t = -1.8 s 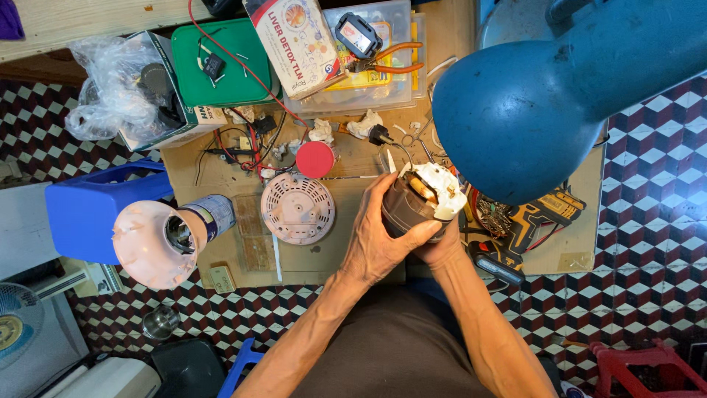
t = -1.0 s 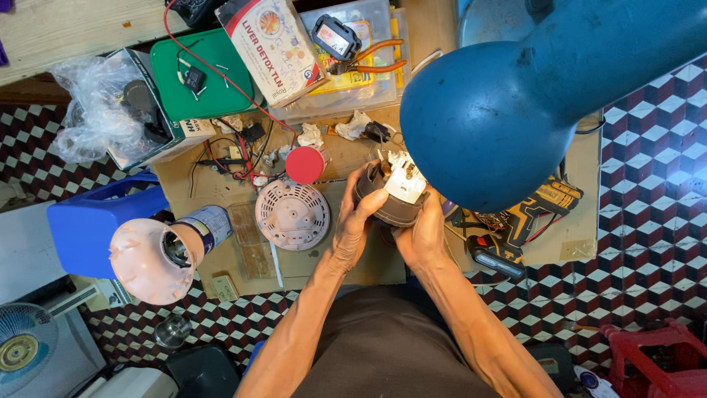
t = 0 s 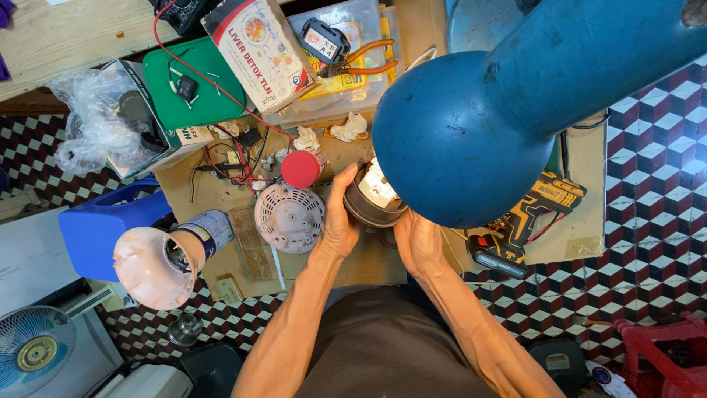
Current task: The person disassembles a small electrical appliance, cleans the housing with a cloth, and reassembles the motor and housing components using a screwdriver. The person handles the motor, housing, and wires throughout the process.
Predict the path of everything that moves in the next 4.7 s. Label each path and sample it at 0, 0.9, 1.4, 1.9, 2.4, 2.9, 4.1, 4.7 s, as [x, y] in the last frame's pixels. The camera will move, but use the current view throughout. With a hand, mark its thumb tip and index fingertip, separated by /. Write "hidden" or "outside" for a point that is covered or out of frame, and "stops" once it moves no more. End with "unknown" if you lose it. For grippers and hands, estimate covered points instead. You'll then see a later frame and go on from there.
small electric motor with dark housing and attached wires: [376, 196] [376, 208] [370, 241] [368, 271] [363, 260] [345, 253] [362, 233] [372, 234]
red-handled scissors: [383, 167] [383, 167] [383, 167] [383, 167] [383, 167] [383, 167] [396, 195] [429, 189]
left hand: [347, 166]/[372, 160] [376, 213]/[357, 181] [357, 219]/[381, 203] [331, 232]/[382, 232] [333, 223]/[380, 217] [312, 231]/[351, 211] [358, 224]/[362, 218] [361, 232]/[367, 222]
right hand: [424, 185]/[402, 165] [417, 193]/[395, 183] [433, 240]/[417, 213] [417, 283]/[422, 248] [402, 273]/[405, 243] [423, 271]/[426, 249] [401, 229]/[415, 220] [435, 215]/[454, 196]

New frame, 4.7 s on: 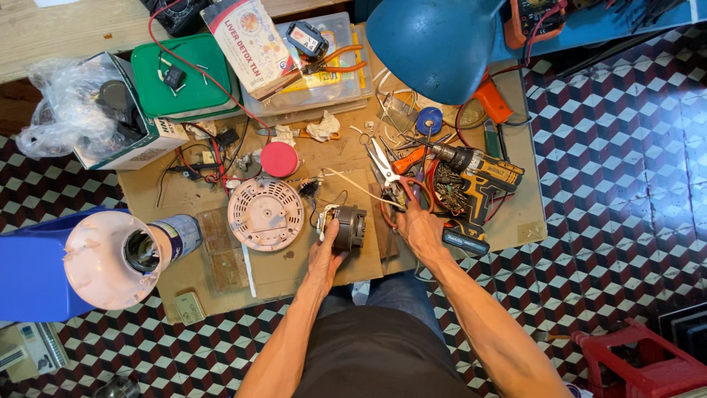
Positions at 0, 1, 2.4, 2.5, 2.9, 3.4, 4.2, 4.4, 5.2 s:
small electric motor with dark housing and attached wires: [344, 227] [340, 209] [340, 209] [340, 209] [340, 209] [340, 209] [340, 209] [340, 209] [348, 222]
red-handled screwdriver: hidden hidden outside outside outside outside [261, 256] [287, 265] [276, 256]
left hand: [334, 225]/[337, 226] [328, 237]/[316, 237] outside outside outside outside [220, 246]/[224, 235] [244, 251]/[252, 243] [345, 252]/[349, 194]
right hand: [399, 216]/[414, 199] [411, 193]/[418, 194] [282, 84]/outside [284, 95]/[302, 10] [313, 137]/[331, 77] [374, 155]/[369, 162] [382, 213]/[381, 205] [370, 209]/[371, 199] [366, 216]/[359, 209]

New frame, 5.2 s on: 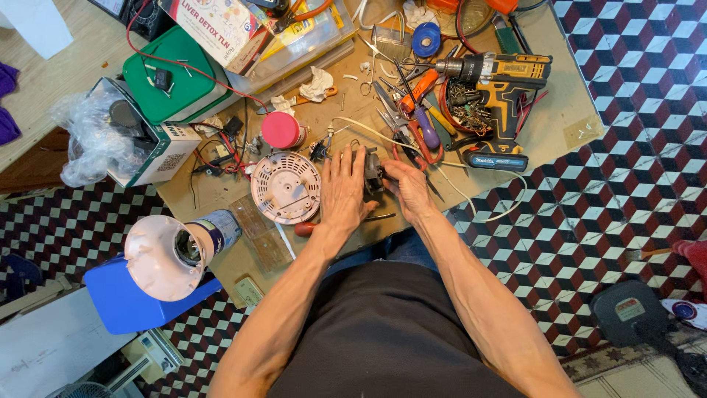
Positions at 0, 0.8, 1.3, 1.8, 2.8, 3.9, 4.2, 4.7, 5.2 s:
small electric motor with dark housing and attached wires: [369, 175] [357, 160] [352, 168] [353, 163] [366, 95] [387, 90] [389, 96] [370, 91] [361, 94]
left hand: [375, 205]/[360, 146] [373, 185]/[335, 137] [372, 192]/[331, 149] [372, 190]/[326, 141] [393, 125]/[334, 61] [409, 126]/[352, 54] [413, 132]/[357, 57] [402, 120]/[339, 66] [383, 111]/[346, 77]
right hand: [388, 166]/[380, 161] [380, 159]/[381, 142] [370, 166]/[370, 152] [366, 153]/[369, 140] [386, 71]/[386, 67] [411, 74]/[406, 64] [411, 74]/[408, 68] [404, 82]/[395, 63] [386, 79]/[375, 52]

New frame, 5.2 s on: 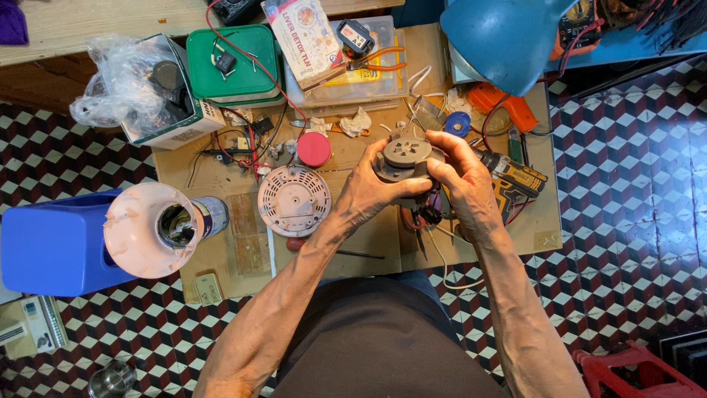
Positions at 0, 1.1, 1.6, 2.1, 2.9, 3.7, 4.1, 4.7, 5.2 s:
small electric motor with dark housing and attached wires: [407, 164] [403, 172] [397, 178] [394, 178] [370, 176] [365, 182] [370, 182] [400, 178] [403, 179]
left hand: [422, 186]/[391, 140] [422, 204]/[385, 144] [417, 212]/[378, 146] [411, 210]/[371, 149] [353, 167]/[362, 165] [342, 169]/[357, 168] [349, 171]/[362, 171] [416, 203]/[379, 158] [413, 202]/[383, 159]
right hand: [433, 162]/[429, 136] [432, 180]/[420, 161] [427, 184]/[417, 164] [437, 176]/[428, 159] [402, 208]/[401, 201] [397, 202]/[393, 198] [403, 202]/[397, 199] [425, 209]/[411, 212] [427, 215]/[411, 218]

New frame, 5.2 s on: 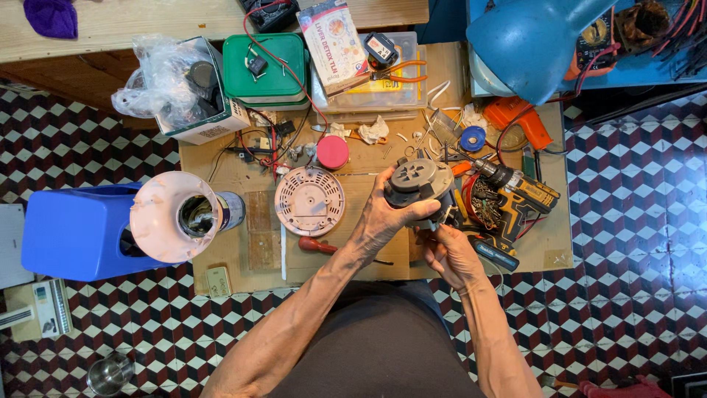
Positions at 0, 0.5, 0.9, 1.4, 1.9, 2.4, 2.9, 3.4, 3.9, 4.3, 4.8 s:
small electric motor with dark housing and attached wires: [419, 188] [414, 187] [414, 187] [413, 189] [409, 188] [404, 192] [403, 197] [403, 199] [402, 205] [393, 196] [387, 214]
left hand: [429, 209]/[401, 167] [426, 206]/[397, 167] [426, 206]/[398, 169] [427, 209]/[394, 170] [424, 208]/[393, 167] [420, 217]/[387, 171] [422, 224]/[388, 175] [423, 226]/[387, 177] [419, 233]/[383, 177] [402, 223]/[376, 167] [391, 230]/[408, 201]
right hand: [440, 225]/[423, 228] [435, 221]/[425, 233] [436, 223]/[427, 234] [434, 225]/[425, 235] [431, 225]/[418, 231] [435, 220]/[438, 215] [424, 199]/[432, 178] [432, 197]/[422, 181] [440, 205]/[434, 182] [442, 225]/[443, 204] [411, 229]/[414, 216]

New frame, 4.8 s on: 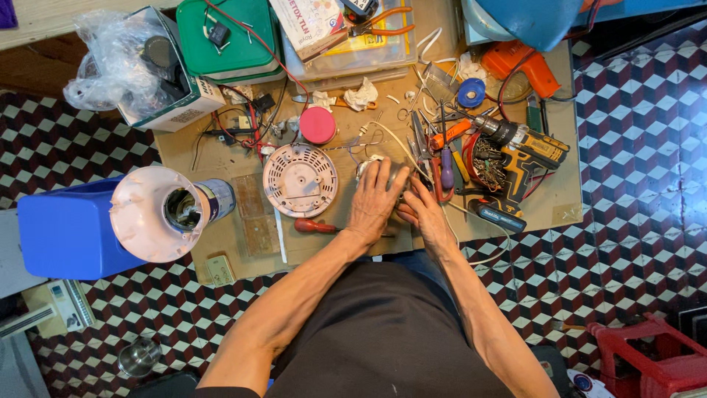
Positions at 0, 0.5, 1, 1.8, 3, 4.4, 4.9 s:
small electric motor with dark housing and attached wires: [382, 180] [390, 190] [384, 193] [394, 193] [410, 191] [409, 189] [401, 188]
red-handled screwdriver: [331, 229] [331, 229] [329, 228] [305, 224] [275, 163] [294, 138] [313, 150]
left hand: [389, 197]/[404, 164] [396, 227]/[420, 190] [322, 220]/[302, 229] [283, 214]/[281, 213] [274, 166]/[269, 156] [290, 119]/[286, 118] [275, 131]/[280, 135]
right hand: [409, 193]/[412, 179] [417, 201]/[411, 190] [398, 212]/[412, 189] [411, 204]/[419, 188] [432, 195]/[427, 190] [432, 192]/[425, 190] [428, 194]/[420, 185]

